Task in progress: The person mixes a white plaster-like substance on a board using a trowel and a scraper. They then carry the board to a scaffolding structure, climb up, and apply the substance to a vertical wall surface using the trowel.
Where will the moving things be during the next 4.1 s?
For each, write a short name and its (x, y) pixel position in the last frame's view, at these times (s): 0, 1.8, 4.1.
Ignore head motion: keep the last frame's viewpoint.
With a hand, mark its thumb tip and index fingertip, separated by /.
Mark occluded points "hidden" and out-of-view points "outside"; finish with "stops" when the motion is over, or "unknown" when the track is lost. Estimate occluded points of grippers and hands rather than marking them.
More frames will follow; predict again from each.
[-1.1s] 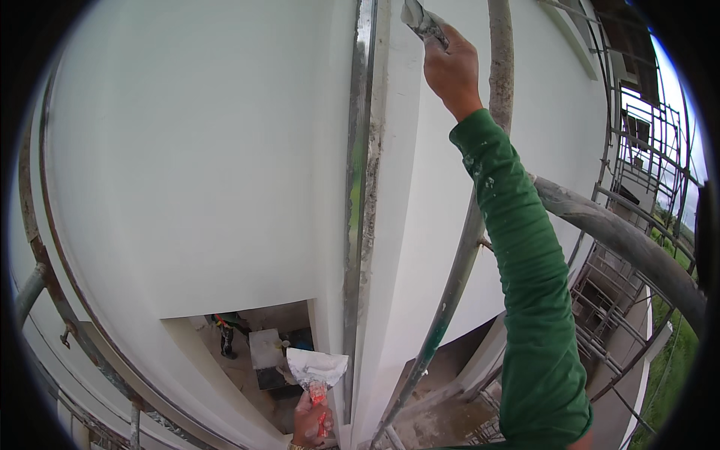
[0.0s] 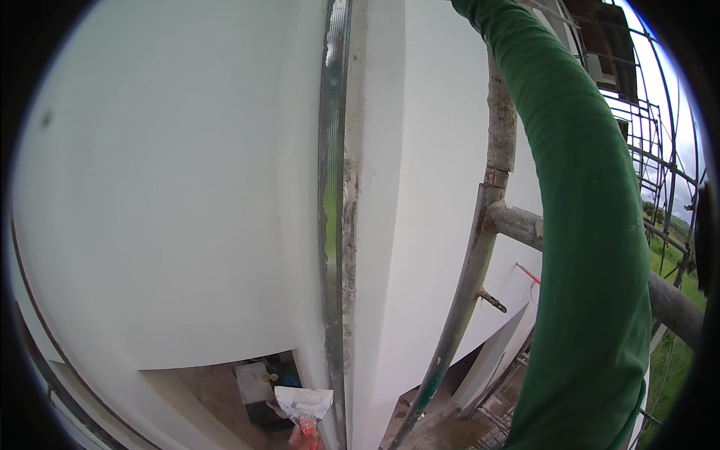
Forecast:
wide putty knife with red handle: (306, 413) (238, 390) (250, 382)
left hand: (301, 423)/(308, 428) (264, 413)/(253, 403) (274, 415)/(260, 397)

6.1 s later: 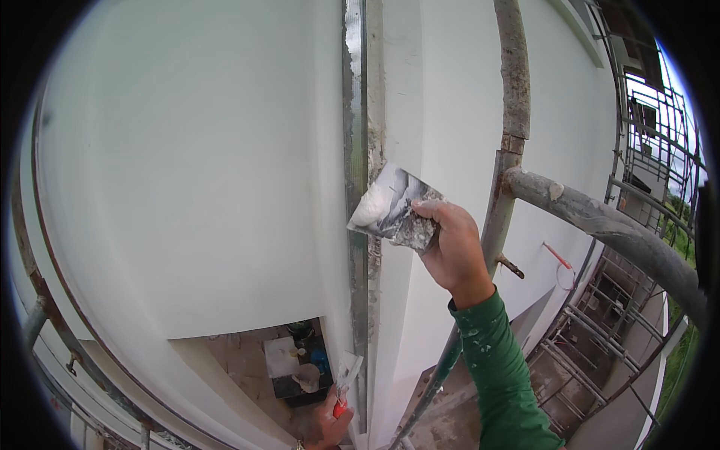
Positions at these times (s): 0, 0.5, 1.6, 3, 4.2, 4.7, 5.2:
wide putty knife with red handle: (345, 382) (318, 388) (336, 399) (317, 435) outside outside outside
flat rectangular metal scraper: (394, 209) hidden hidden hidden (324, 434) outside outside
left hand: (352, 409)/(342, 386) (328, 413)/(324, 411) (343, 426)/(339, 420) (320, 447)/(323, 439) outside outside outside
right hand: (420, 201)/(408, 198) outside outside (276, 206)/(255, 182) (328, 431)/(323, 432) outside outside

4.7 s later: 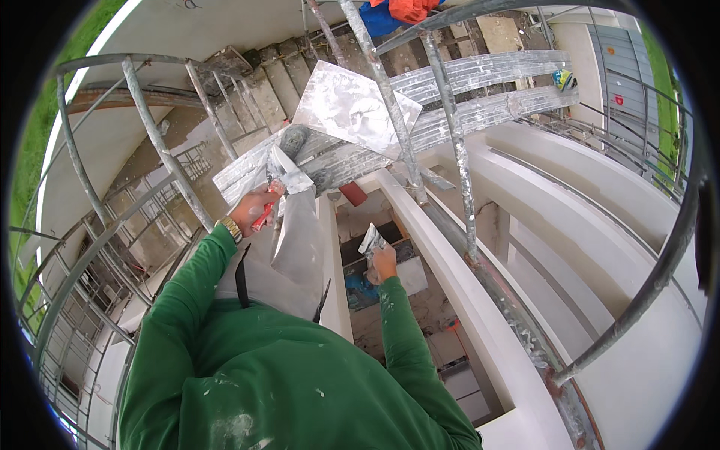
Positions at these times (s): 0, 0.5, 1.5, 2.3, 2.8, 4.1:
wide putty knife with red handle: (283, 180) (307, 166) (300, 161) (338, 162) (340, 373) (335, 400)
flat rectangular metal scraper: (372, 241) (347, 171) (354, 124) (410, 180) (384, 429) (303, 418)
left hand: (280, 195)/(282, 194) (305, 182)/(306, 181) (293, 172)/(299, 170) (285, 180)/(317, 172) (249, 396)/(294, 383) (321, 391)/(343, 397)
right hand: (374, 247)/(373, 242) (355, 171)/(356, 171) (350, 138)/(352, 132) (400, 199)/(407, 169) (357, 440)/outside (288, 418)/(298, 418)

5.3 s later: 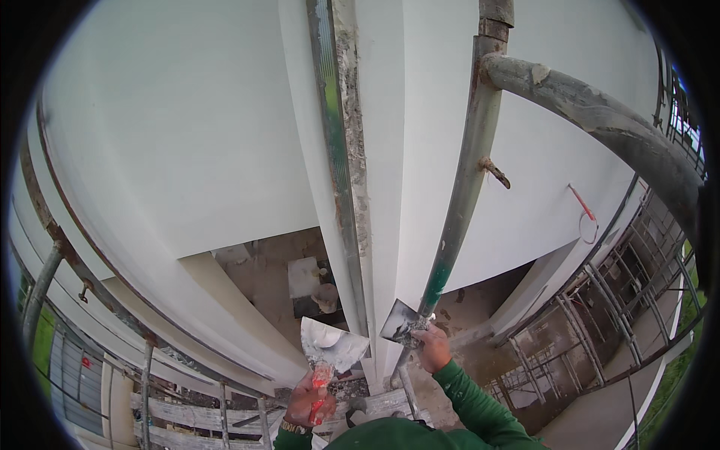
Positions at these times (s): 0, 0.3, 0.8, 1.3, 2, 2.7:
wide putty knife with red handle: (330, 357) (303, 324) (326, 327) (310, 332) (254, 355) (266, 346)
flat rectangular metal scraper: (404, 324) (389, 302) (353, 284) outside hidden hidden
left hand: (323, 390)/(328, 367) (319, 352)/(312, 336) (335, 342)/(321, 316) (322, 357)/(315, 348) (272, 373)/(270, 376) (281, 365)/(280, 366)
right hand: (414, 335)/(408, 326) (404, 300)/(396, 294) (370, 269)/(360, 263) outside outside outside

